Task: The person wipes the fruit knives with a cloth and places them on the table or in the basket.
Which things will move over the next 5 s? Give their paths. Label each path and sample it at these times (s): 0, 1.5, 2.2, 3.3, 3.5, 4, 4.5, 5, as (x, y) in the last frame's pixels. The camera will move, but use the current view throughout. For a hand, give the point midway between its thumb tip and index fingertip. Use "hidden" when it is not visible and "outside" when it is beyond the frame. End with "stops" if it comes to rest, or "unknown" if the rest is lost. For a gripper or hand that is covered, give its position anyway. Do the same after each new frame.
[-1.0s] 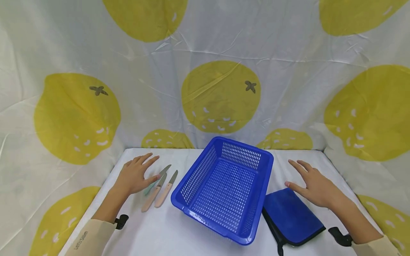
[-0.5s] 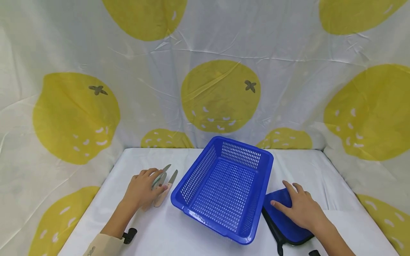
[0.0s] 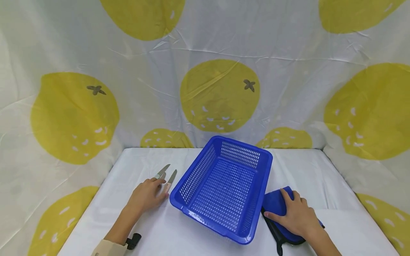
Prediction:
small pink-handled fruit knife: (168, 186) (168, 186) (167, 181) (188, 163) (195, 161) (207, 164) (210, 167) (212, 169)
blue cloth with black trim: (286, 213) (287, 214) (284, 214) (269, 170) (258, 167) (245, 168) (244, 168) (234, 174)
left hand: (161, 188) (160, 188) (160, 185) (176, 166) (184, 165) (200, 168) (203, 171) (208, 172)
right hand: (271, 202) (269, 205) (264, 209) (258, 167) (247, 166) (234, 171) (233, 174) (221, 180)

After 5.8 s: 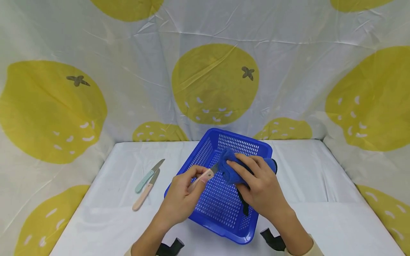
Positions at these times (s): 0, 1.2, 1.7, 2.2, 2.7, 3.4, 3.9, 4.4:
small pink-handled fruit knife: (210, 174) (206, 173) (208, 174) (204, 174) (205, 175) (207, 173) (202, 175) (208, 176)
blue cloth with black trim: (240, 169) (230, 175) (246, 164) (229, 179) (231, 176) (258, 160) (226, 182) (236, 172)
right hand: (227, 172) (218, 178) (234, 165) (217, 182) (218, 179) (245, 158) (215, 185) (226, 173)

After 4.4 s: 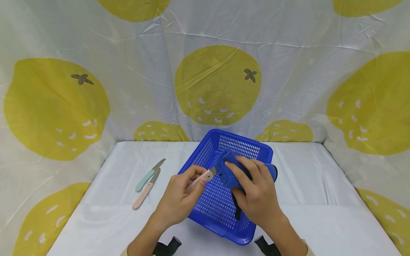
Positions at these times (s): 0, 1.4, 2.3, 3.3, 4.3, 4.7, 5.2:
blue cloth with black trim: (237, 172) (236, 175) (231, 175) (239, 171) (245, 163) (247, 164) (230, 173)
right hand: (227, 173) (224, 176) (220, 178) (226, 171) (232, 163) (234, 166) (216, 175)

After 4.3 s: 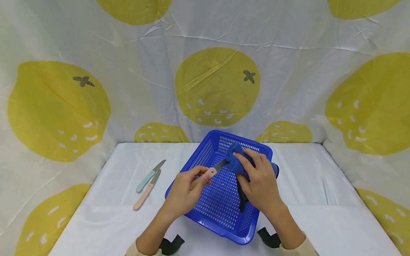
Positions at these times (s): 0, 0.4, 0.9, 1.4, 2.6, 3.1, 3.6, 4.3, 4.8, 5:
small pink-handled fruit knife: (213, 171) (212, 170) (207, 172) (212, 171) (210, 171) (213, 170) (205, 162) (210, 188) stops
blue cloth with black trim: (245, 164) (246, 164) (229, 173) (240, 165) (234, 171) (244, 163) (262, 156) stops
left hand: (207, 175) (206, 174) (206, 174) (207, 175) (207, 174) (207, 175) (200, 167) (201, 171) (161, 153) (154, 162)
right hand: (232, 163) (233, 166) (216, 176) (227, 167) (220, 173) (233, 162) (252, 153) stops

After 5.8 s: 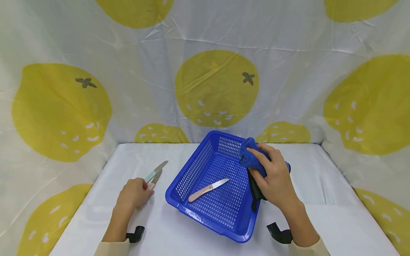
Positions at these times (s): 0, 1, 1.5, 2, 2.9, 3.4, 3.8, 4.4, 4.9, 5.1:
larger pink-handled fruit knife: (152, 185) (181, 158) (202, 157) (205, 160) (210, 163) (208, 160) (204, 164) (211, 161) (207, 159) (207, 160)
blue cloth with black trim: hidden (251, 161) (243, 161) (236, 166) (239, 163) (246, 160) (227, 170) (246, 158) (245, 158) (232, 167)
left hand: (145, 192) (177, 162) (197, 162) (202, 168) stops

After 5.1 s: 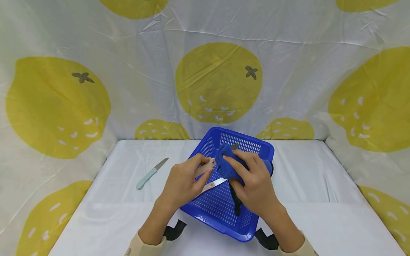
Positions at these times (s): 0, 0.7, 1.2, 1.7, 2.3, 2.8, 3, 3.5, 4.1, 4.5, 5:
blue cloth with black trim: (235, 166) (244, 159) (263, 151) (231, 169) (245, 158) (280, 148) (282, 146) (259, 153) (232, 169) (236, 164) (260, 151)
right hand: (224, 167) (232, 159) (252, 150) (221, 171) (235, 158) (267, 143) (271, 142) (248, 153) (221, 171) (225, 166) (250, 150)

